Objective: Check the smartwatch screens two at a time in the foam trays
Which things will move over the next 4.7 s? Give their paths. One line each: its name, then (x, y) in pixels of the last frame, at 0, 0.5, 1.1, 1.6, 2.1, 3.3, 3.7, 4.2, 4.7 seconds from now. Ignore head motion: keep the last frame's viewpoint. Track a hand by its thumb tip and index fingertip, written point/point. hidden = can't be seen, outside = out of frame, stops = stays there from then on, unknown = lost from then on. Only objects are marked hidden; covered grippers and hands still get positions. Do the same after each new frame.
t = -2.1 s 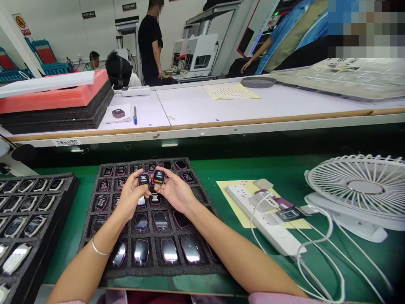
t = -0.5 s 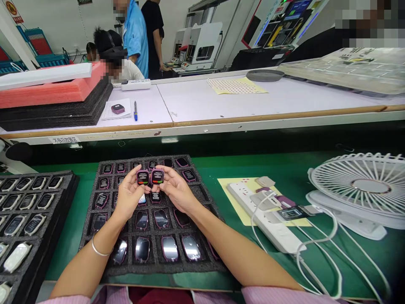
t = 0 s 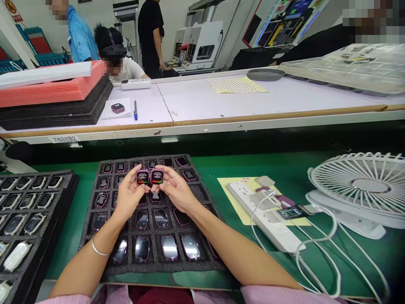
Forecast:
purple smartwatch: (143, 177) (142, 177) (146, 179) (148, 181) (146, 181) (135, 53) (135, 101) (142, 176) (146, 179)
purple smartwatch: (157, 177) (156, 177) (160, 177) (161, 179) (160, 178) (182, 37) (173, 93) (159, 174) (161, 176)
left hand: (148, 185)/(141, 165) (149, 184)/(141, 165) (148, 184)/(144, 168) (147, 182)/(146, 170) (145, 184)/(145, 170) (155, 74)/(130, 3) (153, 116)/(134, 71) (150, 181)/(143, 163) (150, 182)/(146, 168)
right hand: (157, 185)/(155, 168) (156, 185)/(155, 167) (157, 182)/(157, 168) (157, 181)/(157, 170) (157, 182)/(157, 170) (185, 63)/outside (174, 112)/(167, 72) (161, 179)/(155, 164) (161, 181)/(157, 168)

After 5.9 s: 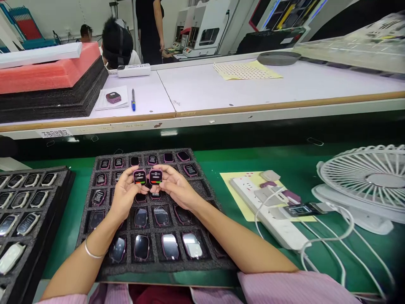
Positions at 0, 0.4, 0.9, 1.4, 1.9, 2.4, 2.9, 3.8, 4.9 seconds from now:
purple smartwatch: (140, 177) (138, 177) (140, 177) (141, 178) (141, 178) (141, 179) (142, 180) (143, 184) (143, 185)
left hand: (143, 183)/(138, 168) (144, 185)/(137, 167) (145, 186)/(138, 168) (145, 186)/(138, 168) (145, 186)/(139, 168) (147, 186)/(139, 169) (147, 185)/(141, 170) (146, 182)/(143, 174) (145, 180)/(141, 176)
right hand: (158, 185)/(154, 169) (158, 184)/(154, 166) (158, 185)/(153, 167) (158, 184)/(154, 167) (158, 184)/(154, 168) (157, 184)/(153, 168) (156, 185)/(154, 169) (157, 179)/(155, 173) (158, 177)/(155, 175)

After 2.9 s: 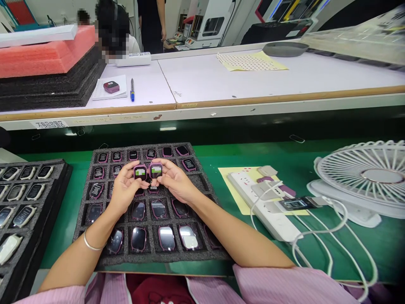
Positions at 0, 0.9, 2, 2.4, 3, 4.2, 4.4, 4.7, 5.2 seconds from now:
right hand: (154, 178)/(153, 162) (156, 172)/(153, 167) (156, 170)/(153, 168) (154, 177)/(153, 166) (154, 176)/(152, 165) (154, 177)/(152, 163) (153, 179)/(152, 163) (153, 180)/(153, 162) (154, 175)/(154, 167)

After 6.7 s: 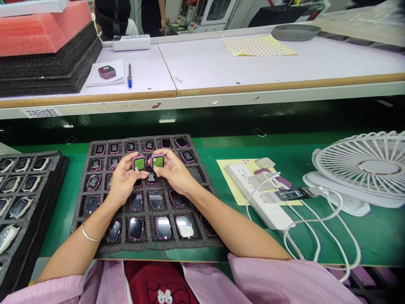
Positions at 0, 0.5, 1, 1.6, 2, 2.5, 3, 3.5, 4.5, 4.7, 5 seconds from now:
purple smartwatch: (140, 164) (140, 165) (141, 166) (134, 168) (155, 172) (173, 176) (173, 176) (173, 176) hidden hidden hidden
purple smartwatch: (158, 161) (160, 161) (162, 163) (157, 163) (176, 161) (196, 172) stops
purple smartwatch: (91, 203) (91, 203) (91, 203) (91, 203) (91, 203) (91, 203) (93, 204) (92, 205) (134, 174) stops
purple smartwatch: hidden hidden hidden hidden hidden hidden (115, 202) (112, 203) (147, 174) stops
left hand: (142, 170)/(137, 154) (142, 174)/(139, 155) (140, 170)/(140, 157) (143, 168)/(135, 160) (163, 183)/(156, 166) (175, 190)/(171, 170) (94, 207)/(88, 201) (92, 208)/(90, 202) (140, 178)/(138, 168) (140, 174)/(135, 164) (140, 175)/(137, 164)
right hand: (152, 170)/(154, 154) (154, 163)/(155, 155) (163, 150)/(158, 156) (158, 159)/(154, 154) (175, 172)/(173, 151) (196, 181)/(188, 163) (181, 193)/(174, 186) (107, 211)/(113, 201) (149, 178)/(143, 165) stops

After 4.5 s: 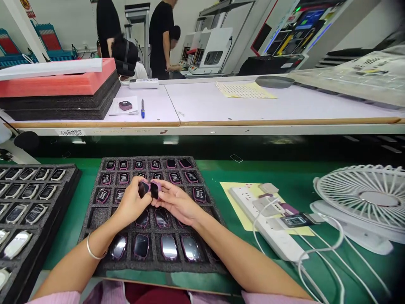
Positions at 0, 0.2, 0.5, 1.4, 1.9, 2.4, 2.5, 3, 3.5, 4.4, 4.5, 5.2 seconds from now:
right hand: (158, 193)/(152, 182) (161, 193)/(152, 181) (160, 192)/(151, 182) (162, 194)/(151, 183) (163, 194)/(152, 183) (164, 194)/(153, 183) (164, 195)/(153, 184) (164, 196)/(153, 184) (164, 195)/(153, 183) (163, 195)/(153, 183) (163, 191)/(153, 180) (163, 187)/(159, 177)

